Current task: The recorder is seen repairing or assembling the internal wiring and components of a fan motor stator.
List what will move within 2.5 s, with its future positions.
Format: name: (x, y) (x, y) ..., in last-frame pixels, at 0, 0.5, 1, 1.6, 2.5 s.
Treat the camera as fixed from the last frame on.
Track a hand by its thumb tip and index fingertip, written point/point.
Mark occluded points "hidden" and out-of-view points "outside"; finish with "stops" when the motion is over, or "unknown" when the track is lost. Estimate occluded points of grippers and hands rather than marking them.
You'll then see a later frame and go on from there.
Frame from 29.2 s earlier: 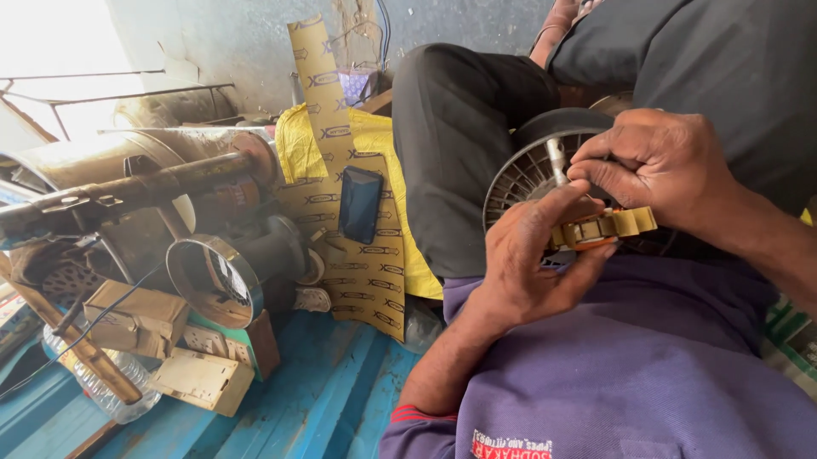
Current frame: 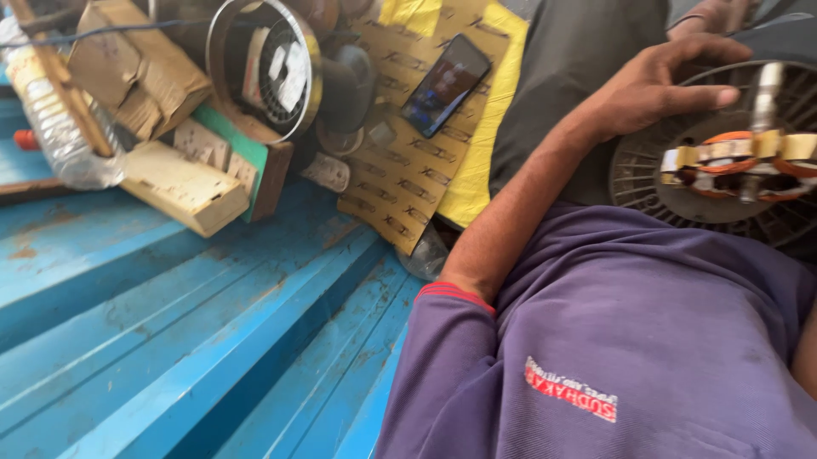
fan motor stator with copper coils and shaft: (751, 161) (751, 161) (797, 162) (771, 159) (780, 155)
thin tying thread: hidden outside outside outside (792, 191)
left hand: (726, 100)/(741, 53) outside/(795, 66) (782, 135)/outside outside/(809, 80) (799, 78)/outside

